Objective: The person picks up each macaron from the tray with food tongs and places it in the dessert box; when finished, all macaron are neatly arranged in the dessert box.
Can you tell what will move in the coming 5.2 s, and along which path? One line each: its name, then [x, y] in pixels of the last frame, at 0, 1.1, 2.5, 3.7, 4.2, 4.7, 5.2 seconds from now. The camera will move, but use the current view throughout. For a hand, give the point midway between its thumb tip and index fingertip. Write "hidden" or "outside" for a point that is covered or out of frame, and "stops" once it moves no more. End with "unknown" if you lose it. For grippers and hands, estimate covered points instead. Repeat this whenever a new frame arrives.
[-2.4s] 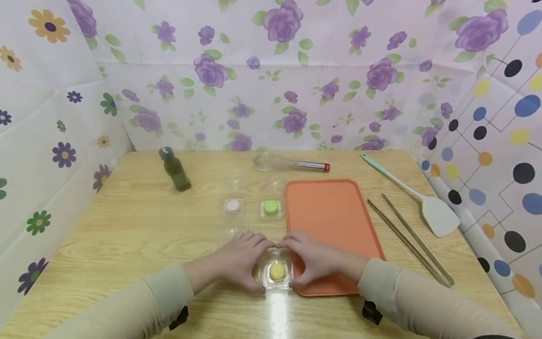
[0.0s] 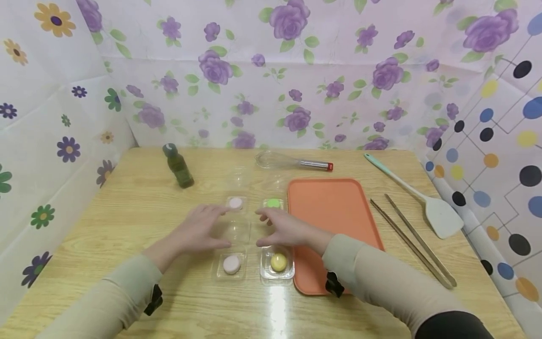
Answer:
clear plastic dessert box lid: [235, 234] [238, 227] [236, 214] [237, 221] [240, 223] [239, 232] [232, 251]
left hand: [230, 224] [227, 221] [230, 210] [231, 220] [233, 220] [233, 227] [225, 249]
right hand: [253, 225] [245, 220] [246, 200] [245, 208] [242, 218] [241, 229] [237, 248]

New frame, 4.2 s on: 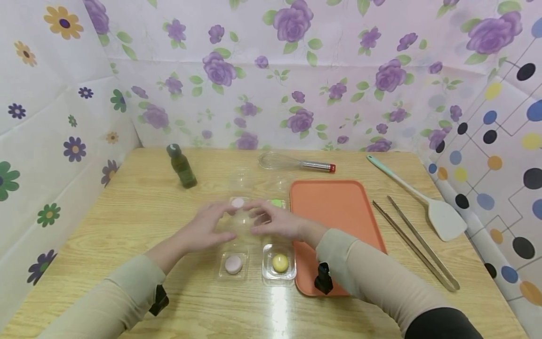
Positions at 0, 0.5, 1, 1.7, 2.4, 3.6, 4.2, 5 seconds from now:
clear plastic dessert box lid: [242, 223] [241, 232] [235, 251] [232, 260] stops
left hand: [235, 220] [236, 227] [228, 249] [225, 258] [226, 257] [261, 187] [270, 178] [269, 176]
right hand: [245, 218] [244, 229] [239, 248] [237, 258] [238, 258] [286, 186] [291, 175] [282, 177]

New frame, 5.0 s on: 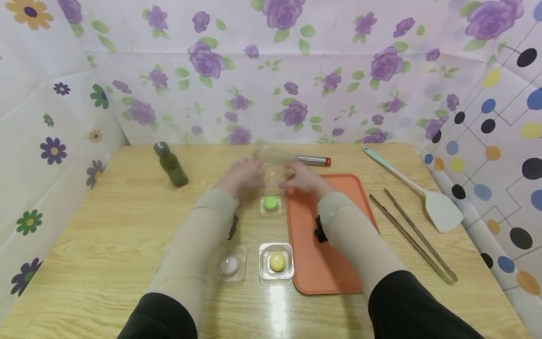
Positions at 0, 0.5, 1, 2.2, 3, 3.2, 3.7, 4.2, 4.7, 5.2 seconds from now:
clear plastic dessert box lid: [273, 175] [272, 168] [273, 170] [270, 168] [271, 171] [271, 173] [271, 184] [270, 196] [270, 200] [269, 201]
left hand: [263, 172] [263, 166] [266, 170] [264, 168] [265, 170] [266, 173] [266, 183] [264, 194] [261, 198] [259, 195]
right hand: [277, 173] [277, 169] [279, 171] [278, 160] [275, 169] [274, 173] [273, 183] [273, 195] stops

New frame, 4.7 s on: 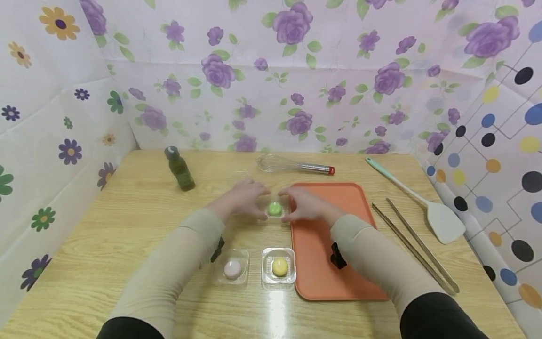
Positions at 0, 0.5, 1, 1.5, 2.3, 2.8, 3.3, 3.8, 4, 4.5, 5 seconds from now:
clear plastic dessert box lid: hidden hidden [240, 186] [240, 186] [240, 186] [241, 184] [243, 178] [253, 183] [259, 184] [266, 189] [261, 187]
left hand: [266, 203] [264, 200] [241, 183] [231, 175] [236, 178] [239, 179] [240, 173] [251, 180] [255, 183] [262, 187] [256, 185]
right hand: [277, 206] [277, 204] [279, 197] [282, 197] [287, 197] [288, 196] [288, 193] [276, 189] [272, 188] [266, 188] [267, 182]

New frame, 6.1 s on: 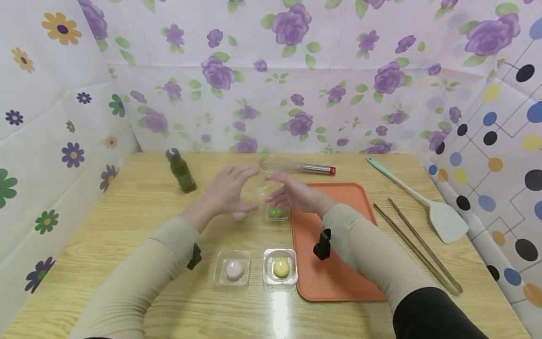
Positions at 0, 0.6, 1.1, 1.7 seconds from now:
clear plastic dessert box lid: [258, 191] [255, 191] [247, 197] [239, 207]
left hand: [255, 188] [251, 187] [243, 194] [234, 203]
right hand: [266, 177] [260, 187] [252, 197] [242, 204]

